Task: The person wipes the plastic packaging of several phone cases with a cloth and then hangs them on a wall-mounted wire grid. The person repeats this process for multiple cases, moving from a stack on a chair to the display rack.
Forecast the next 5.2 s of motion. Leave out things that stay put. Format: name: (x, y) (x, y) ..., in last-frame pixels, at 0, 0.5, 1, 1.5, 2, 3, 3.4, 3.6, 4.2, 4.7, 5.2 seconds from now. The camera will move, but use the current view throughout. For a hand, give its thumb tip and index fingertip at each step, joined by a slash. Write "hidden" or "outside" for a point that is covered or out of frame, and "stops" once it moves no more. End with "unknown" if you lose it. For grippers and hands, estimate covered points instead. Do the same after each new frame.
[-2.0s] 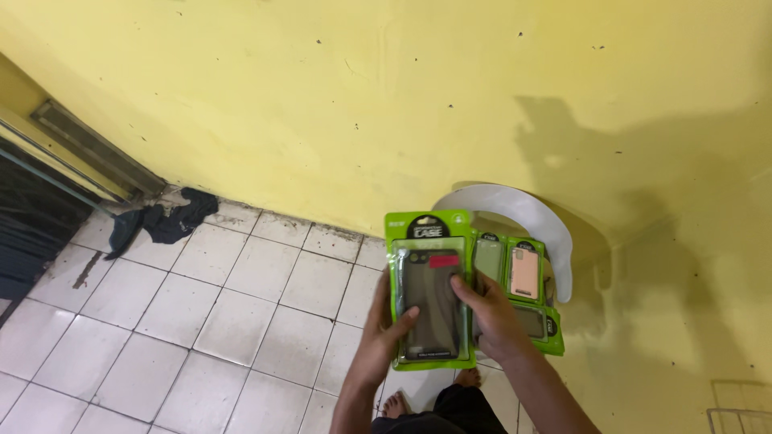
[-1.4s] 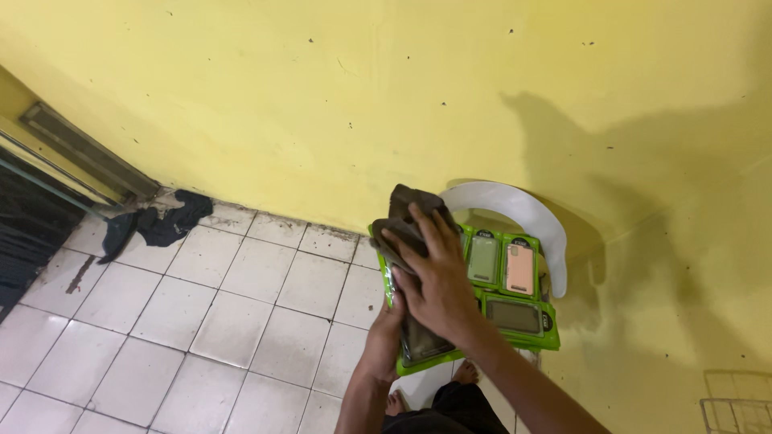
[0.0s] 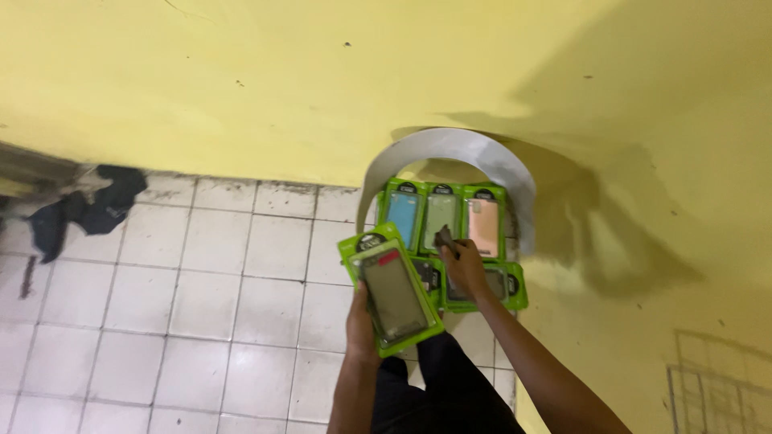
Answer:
dark olive wiping cloth: (446, 241) (436, 244) (439, 266) stops
green phone case package with red sticker: (391, 289) (412, 279) (358, 317) (198, 368) (34, 380) outside outside outside outside hidden hidden
left hand: (361, 286)/(388, 273) (386, 269)/(399, 261) (319, 316)/(335, 296) (142, 398)/(161, 368) outside outside outside outside outside (72, 224)/(94, 219) (258, 285)/(274, 286)
right hand: (447, 251)/(449, 252) (432, 257)/(437, 244) (374, 286)/(374, 301) (170, 361)/(180, 356) outside outside outside outside outside (153, 274)/(183, 265) (280, 380)/(303, 373)

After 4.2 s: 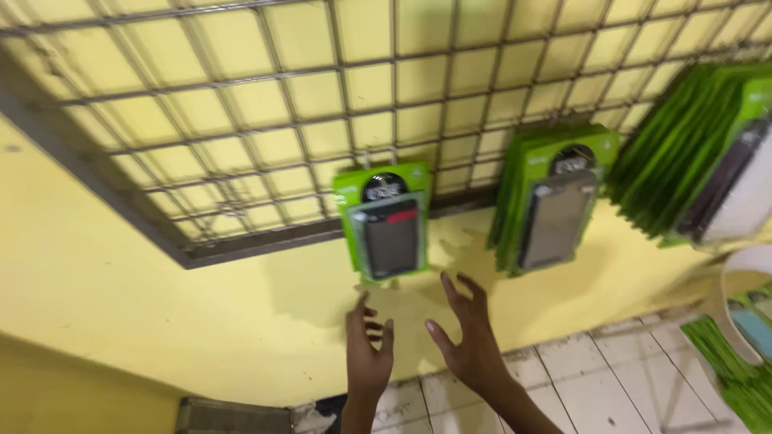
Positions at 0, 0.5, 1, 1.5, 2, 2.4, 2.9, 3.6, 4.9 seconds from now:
left hand: (395, 323)/(373, 291) (671, 420)/(672, 409) outside outside outside outside outside outside outside
right hand: (429, 327)/(444, 278) outside outside outside outside outside outside outside outside

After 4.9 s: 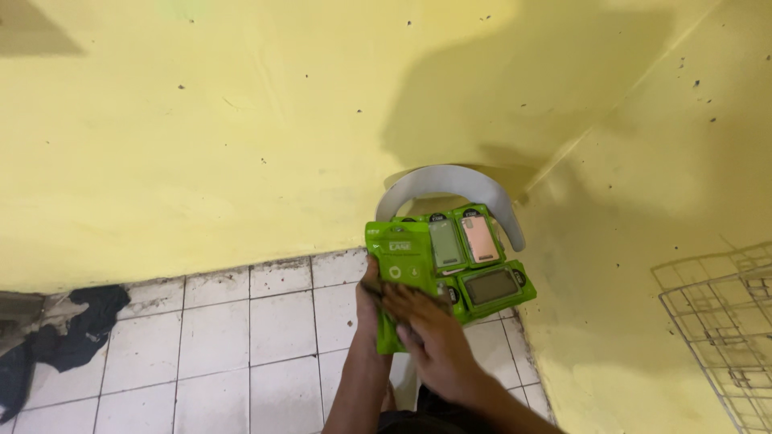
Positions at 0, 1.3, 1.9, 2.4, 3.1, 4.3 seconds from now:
dark olive wiping cloth: (386, 298) (365, 264) (411, 320) (455, 234) (422, 238) hidden
green phone case package with dark case and beige sticker: (402, 275) (391, 288) (404, 280) (400, 276) (398, 297) outside
left hand: (368, 257)/(402, 246) (364, 263)/(396, 247) (372, 260)/(402, 252) (367, 270)/(381, 267) (382, 299)/(376, 292) outside
right hand: (399, 325)/(384, 295) (383, 291)/(367, 259) (431, 338)/(405, 309) (455, 243)/(459, 243) (418, 258)/(416, 255) outside

